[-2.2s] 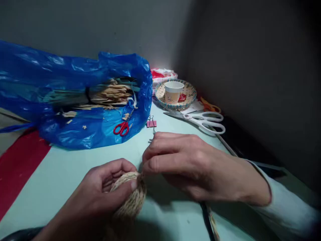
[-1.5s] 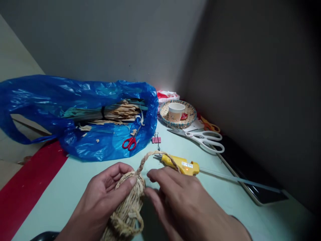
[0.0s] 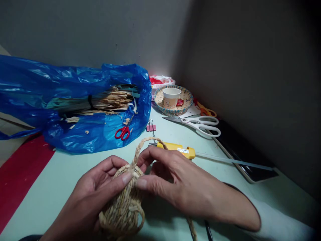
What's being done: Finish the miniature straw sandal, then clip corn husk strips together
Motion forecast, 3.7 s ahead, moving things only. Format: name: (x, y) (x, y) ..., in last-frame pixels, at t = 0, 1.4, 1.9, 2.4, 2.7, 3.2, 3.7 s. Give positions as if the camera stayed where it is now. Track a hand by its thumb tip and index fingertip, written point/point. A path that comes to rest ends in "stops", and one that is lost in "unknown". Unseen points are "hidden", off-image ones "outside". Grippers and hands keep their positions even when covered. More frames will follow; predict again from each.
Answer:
miniature woven straw sandal: (123, 204) (129, 208) (130, 210) (130, 211) (123, 215) (121, 204) (124, 202)
left hand: (140, 174)/(132, 169) (140, 174)/(136, 170) (139, 177)/(135, 178) (144, 175)/(133, 180) (139, 173)/(130, 177) (132, 164)/(129, 168) (135, 162)/(132, 159)
right hand: (131, 179)/(140, 174) (140, 179)/(146, 180) (142, 186)/(144, 189) (138, 181)/(142, 185) (134, 175)/(137, 169) (154, 163)/(152, 184) (175, 126)/(191, 146)

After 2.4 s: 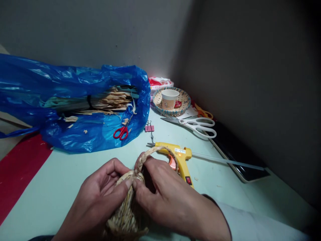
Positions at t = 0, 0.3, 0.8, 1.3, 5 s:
miniature woven straw sandal: (127, 209) (121, 212) (119, 203) (122, 201) (105, 223)
left hand: (142, 174)/(131, 179) (137, 172)/(129, 175) (130, 163)/(127, 167) (134, 162)/(130, 159) (102, 176)/(115, 168)
right hand: (136, 180)/(140, 184) (133, 174)/(135, 168) (152, 161)/(150, 181) (172, 127)/(187, 147) unknown

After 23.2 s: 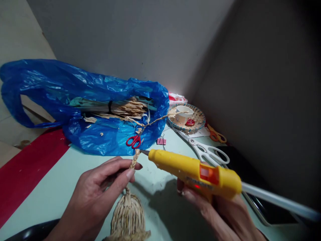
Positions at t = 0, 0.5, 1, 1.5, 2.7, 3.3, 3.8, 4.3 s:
miniature woven straw sandal: (128, 224) outside outside outside outside outside outside outside
yellow hot glue gun: (198, 174) (204, 164) (216, 183) (213, 190) stops
left hand: (136, 170)/(140, 169) (132, 176)/(138, 174) (126, 204)/(137, 204) (115, 232)/(143, 230) outside/(134, 223) outside/(126, 234) outside outside
right hand: (185, 192)/(176, 179) (209, 161)/(193, 193) (222, 195)/(232, 217) outside outside outside (152, 218)/(138, 218) (149, 216)/(146, 227)

